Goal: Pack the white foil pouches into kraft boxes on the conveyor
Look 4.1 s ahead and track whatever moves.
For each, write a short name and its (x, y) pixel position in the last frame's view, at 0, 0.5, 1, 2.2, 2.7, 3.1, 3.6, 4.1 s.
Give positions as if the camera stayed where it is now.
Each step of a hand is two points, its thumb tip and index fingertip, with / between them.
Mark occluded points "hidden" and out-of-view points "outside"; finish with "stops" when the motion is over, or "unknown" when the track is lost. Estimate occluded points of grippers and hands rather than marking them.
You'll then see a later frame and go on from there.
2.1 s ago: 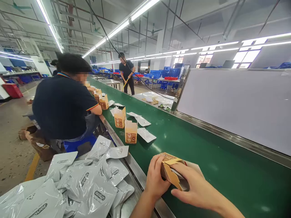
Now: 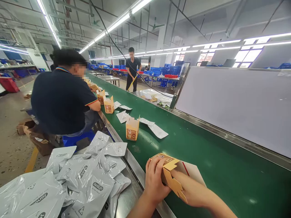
kraft box: (132, 129) (132, 129) (140, 137) (168, 159) hidden hidden hidden hidden
kraft box: (109, 105) (109, 105) (109, 105) (109, 105) (109, 105) (109, 105) (126, 116) (175, 131)
white foil pouch: (145, 122) (145, 122) (145, 122) (145, 122) (145, 122) (145, 122) (179, 138) (183, 125)
left hand: (168, 180)/(165, 160) (179, 192)/(166, 161) (150, 146)/(130, 138) (168, 174)/(162, 156) (171, 176)/(170, 169) (156, 148)/(146, 140) (132, 126)/(120, 120) (163, 145)/(151, 133)

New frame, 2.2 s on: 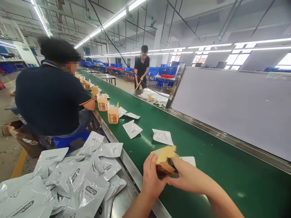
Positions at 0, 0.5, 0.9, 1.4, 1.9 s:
kraft box: (113, 114) (113, 114) (113, 114) (122, 116) (174, 133)
white foil pouch: (162, 137) (162, 137) (162, 137) (176, 140) (188, 124)
left hand: (165, 174)/(158, 156) (168, 176)/(167, 169) (152, 149)/(142, 140) (128, 126)/(116, 120) (159, 145)/(147, 134)

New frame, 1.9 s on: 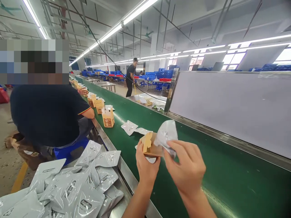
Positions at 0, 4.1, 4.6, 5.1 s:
kraft box: hidden (116, 121) (131, 138) (161, 173)
white foil pouch: hidden (175, 162) (172, 165) (167, 170)
left hand: (155, 152)/(143, 141) (123, 124)/(106, 122) unknown

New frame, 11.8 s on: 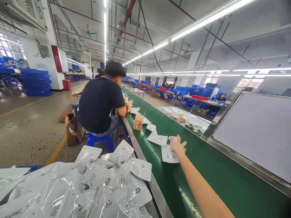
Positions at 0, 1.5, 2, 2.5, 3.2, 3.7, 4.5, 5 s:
white foil pouch: (170, 154) (117, 165) (136, 175) (136, 175) hidden hidden hidden hidden
kraft box: (139, 122) (139, 122) (139, 122) (139, 122) (174, 152) outside hidden hidden
white foil pouch: (151, 128) (151, 128) (151, 128) (163, 141) (241, 176) hidden hidden hidden
right hand: (172, 137)/(178, 137) (120, 197)/(114, 174) (148, 164)/(147, 165) (164, 149)/(166, 145) (267, 185)/(260, 171) outside unknown

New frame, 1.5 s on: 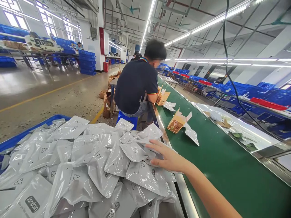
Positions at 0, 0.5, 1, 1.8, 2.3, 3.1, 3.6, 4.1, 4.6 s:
white foil pouch: (146, 140) (163, 155) (163, 155) hidden hidden hidden hidden hidden hidden
kraft box: (176, 123) (176, 123) (176, 123) (220, 154) outside hidden hidden hidden hidden
white foil pouch: (191, 134) (191, 134) (197, 137) outside hidden hidden hidden hidden hidden
kraft box: (162, 97) (162, 97) (162, 97) (162, 97) (162, 97) (162, 97) (162, 97) (173, 120) (204, 143)
white foil pouch: hidden (173, 113) (173, 113) (173, 113) (173, 113) (173, 113) (173, 113) (200, 169) (272, 193)
right hand: (151, 163)/(146, 146) (180, 150)/(176, 150) (194, 145)/(197, 142) outside outside unknown

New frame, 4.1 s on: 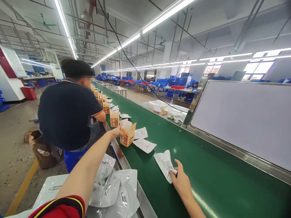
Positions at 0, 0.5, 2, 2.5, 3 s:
kraft box: (128, 134) (155, 147) hidden hidden hidden
white foil pouch: (165, 165) (197, 162) hidden hidden hidden
kraft box: (115, 117) (115, 117) (115, 117) (127, 133) (178, 176)
white foil pouch: (145, 145) (145, 145) (145, 145) (182, 189) (217, 197)
left hand: (132, 135)/(130, 130) (150, 160)/(151, 139) (125, 150)/(122, 151) (131, 135)/(125, 127) (162, 175)/(167, 155)
right hand: (173, 171)/(171, 162) (225, 188)/(219, 178) (198, 209)/(199, 191) (188, 190)/(187, 183) (203, 198)/(192, 202)

